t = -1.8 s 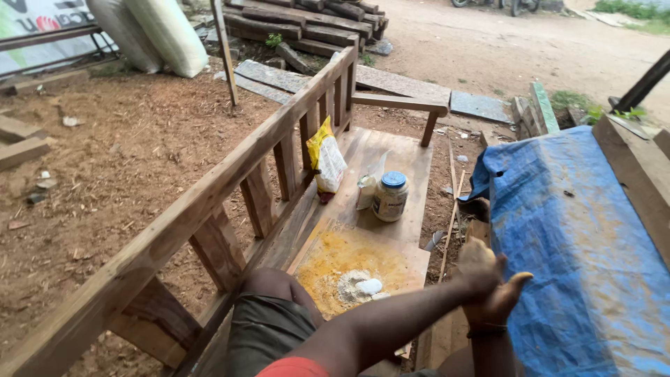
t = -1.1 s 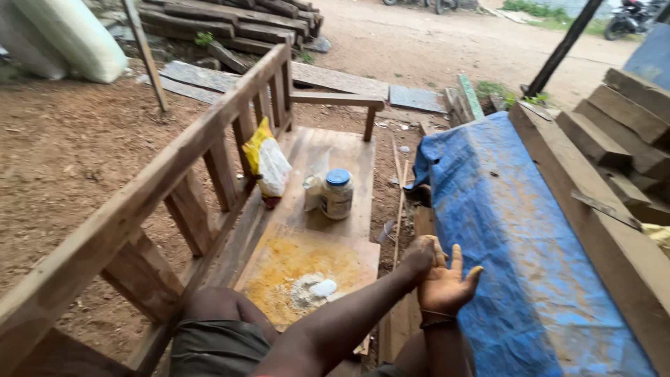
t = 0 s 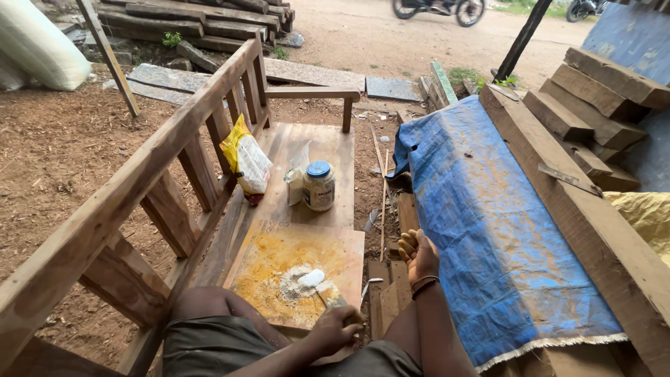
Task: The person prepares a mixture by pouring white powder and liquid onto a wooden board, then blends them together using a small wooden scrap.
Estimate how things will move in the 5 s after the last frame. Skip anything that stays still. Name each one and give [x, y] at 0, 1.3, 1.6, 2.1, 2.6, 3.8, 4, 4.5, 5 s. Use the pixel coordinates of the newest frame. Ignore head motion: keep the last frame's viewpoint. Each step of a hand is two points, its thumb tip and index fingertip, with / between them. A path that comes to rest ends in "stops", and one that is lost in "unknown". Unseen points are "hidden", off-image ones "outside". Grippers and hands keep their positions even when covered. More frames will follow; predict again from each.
yellow-stained square wooden board: [297, 276] [298, 258] [293, 263] [295, 269] stops
small flat wooden scraper: [331, 297] [333, 283] [337, 286] [310, 255] [317, 256] [323, 241] [332, 233] [322, 234] [327, 244]
left hand: [360, 327]/[361, 324] [261, 248]/[243, 243] [265, 250]/[250, 248] [267, 244]/[258, 255] [270, 242]/[263, 242] [272, 243]/[266, 238] [274, 228]/[261, 217] [284, 232]/[269, 217] [284, 231]/[283, 223]
right hand: [422, 231]/[411, 233] [334, 300]/[352, 284] [333, 289]/[349, 279] [313, 255]/[318, 257] [308, 248]/[313, 257] [324, 240]/[319, 235] [321, 238]/[326, 234] [314, 246]/[312, 231] [327, 245]/[327, 251]

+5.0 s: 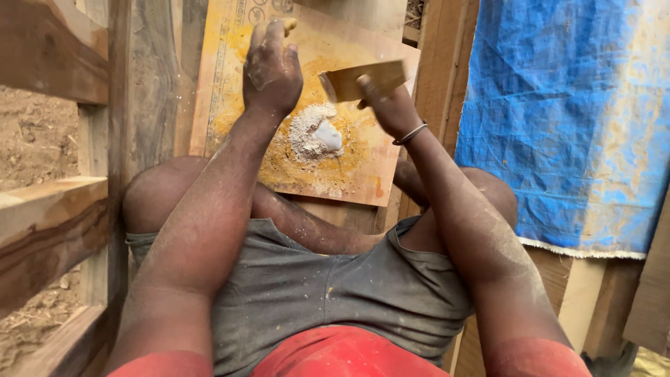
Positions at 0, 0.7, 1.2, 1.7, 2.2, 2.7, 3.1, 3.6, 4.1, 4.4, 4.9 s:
small flat wooden scraper: [363, 81] [350, 148] [336, 135] [339, 139] [334, 139] [332, 132] [328, 133] [331, 141] [330, 134] [335, 124] [347, 107]
left hand: [289, 43]/[287, 21] [281, 45]/[280, 25] [264, 41]/[250, 9] [273, 54]/[270, 40] [268, 77]/[263, 65] [276, 88]/[277, 76] [276, 90]/[270, 73] [271, 72]/[264, 58] [267, 69]/[263, 56] [270, 60]/[263, 45] [271, 66]/[265, 60]
right hand: [362, 82]/[359, 91] [356, 149]/[336, 138] [339, 126]/[333, 132] [352, 142]/[341, 134] [345, 139]/[339, 137] [333, 135]/[335, 132] [338, 131]/[335, 130] [341, 141]/[340, 141] [339, 139]/[336, 134] [339, 128]/[338, 123] [347, 111]/[340, 104]

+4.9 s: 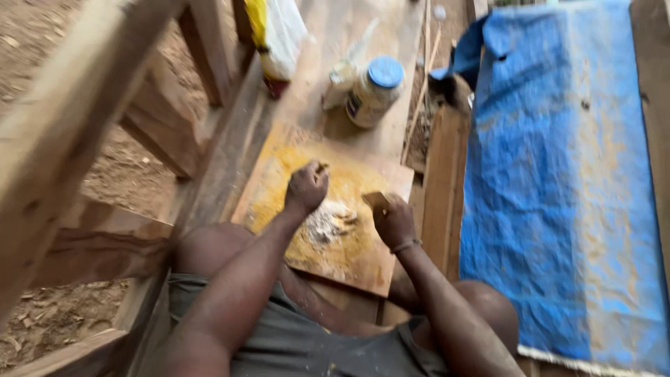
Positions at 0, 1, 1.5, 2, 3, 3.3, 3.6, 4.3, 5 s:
small flat wooden scraper: [376, 201] [360, 217] [364, 218] [358, 221] [363, 214] [347, 228] [358, 230] [359, 222] [356, 223]
left hand: [326, 172]/[322, 169] [320, 159]/[320, 157] [322, 158]/[324, 156] [326, 161]/[324, 160] [327, 163]/[321, 165] [322, 172]/[321, 174] [327, 172]/[326, 172] [322, 173]/[320, 173] [314, 184]/[310, 184]
right hand: [376, 204]/[371, 199] [362, 218]/[357, 214] [362, 213]/[359, 217] [362, 223]/[355, 216] [362, 219]/[356, 211] [355, 230]/[355, 220] [358, 228]/[354, 226] [365, 221]/[357, 216] [363, 221]/[357, 220]

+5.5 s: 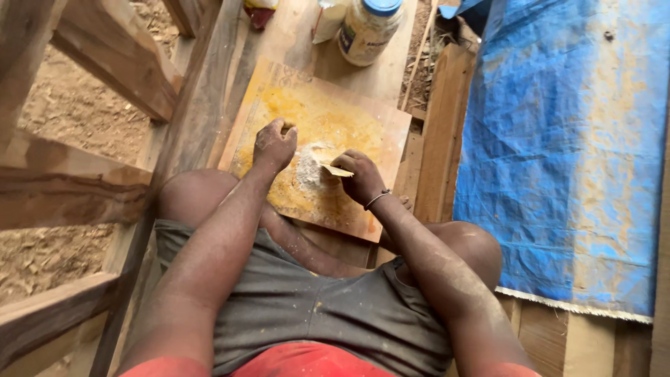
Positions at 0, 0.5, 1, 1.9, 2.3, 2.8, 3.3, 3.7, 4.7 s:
small flat wooden scraper: [336, 170] [338, 164] [338, 166] [335, 169] [340, 164] [354, 151] [338, 161] [322, 158] [333, 164]
right hand: [340, 169]/[336, 167] [341, 170]/[336, 167] [342, 168]/[336, 165] [338, 168]/[335, 171] [342, 161]/[342, 166] [356, 153]/[355, 157] [339, 164]/[338, 158] [331, 153]/[317, 149] [338, 163]/[330, 162]

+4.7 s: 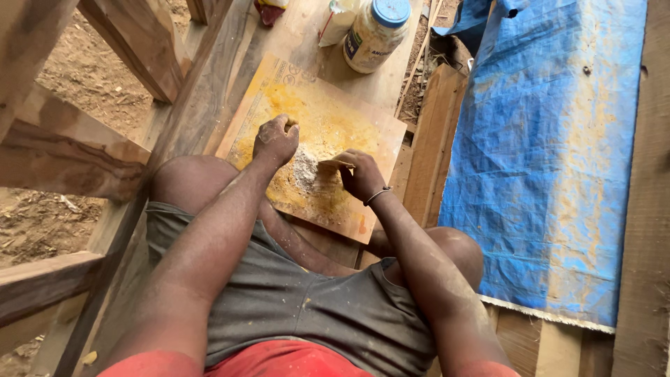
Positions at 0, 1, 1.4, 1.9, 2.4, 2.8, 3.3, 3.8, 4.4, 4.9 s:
small flat wooden scraper: [335, 164] [338, 155] [333, 162] [334, 168] [332, 166] [335, 162] [341, 148] [330, 171] [340, 155] [463, 141]
left hand: [295, 128]/[293, 127] [295, 129]/[293, 128] [294, 129]/[292, 129] [289, 120]/[291, 117] [292, 119]/[296, 117] [291, 121]/[296, 120] [291, 122]/[294, 121] [293, 121]/[293, 121] [296, 130]/[294, 130] [269, 127]/[269, 130]
right hand: [340, 163]/[332, 162] [341, 152]/[337, 156] [339, 162]/[335, 162] [339, 169]/[334, 166] [332, 168]/[329, 167] [335, 167]/[331, 163] [342, 149]/[339, 152] [336, 175]/[328, 173] [343, 156]/[340, 155] [445, 144]/[450, 145]

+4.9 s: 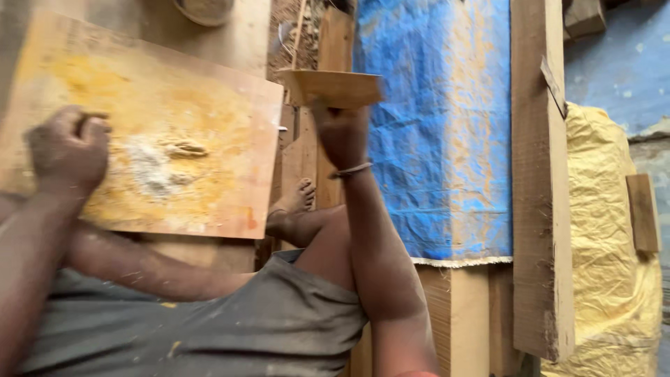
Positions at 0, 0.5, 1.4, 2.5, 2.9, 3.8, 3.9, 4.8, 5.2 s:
yellow-stained square wooden board: [147, 136] [147, 136] [215, 168] [202, 152] [203, 145] [210, 158] [215, 165] [201, 149] [200, 145]
small flat wooden scraper: [333, 89] [498, 146] [354, 123] [286, 149] [288, 152] [288, 178] [283, 183] [233, 173] [230, 140]
left hand: [95, 123]/[101, 127] [140, 105]/[151, 107] [125, 142]/[95, 122] [112, 137]/[91, 119] [112, 141]/[96, 124] [113, 145]/[101, 131] [120, 144]/[103, 128] [112, 111]/[102, 106] [106, 105]/[101, 103]
right hand: [314, 98]/[320, 97] [464, 135]/[477, 128] [338, 131]/[343, 129] [277, 165]/[281, 150] [279, 168]/[283, 149] [282, 190]/[284, 183] [285, 194]/[284, 183] [248, 175]/[245, 171] [241, 158]/[243, 155]

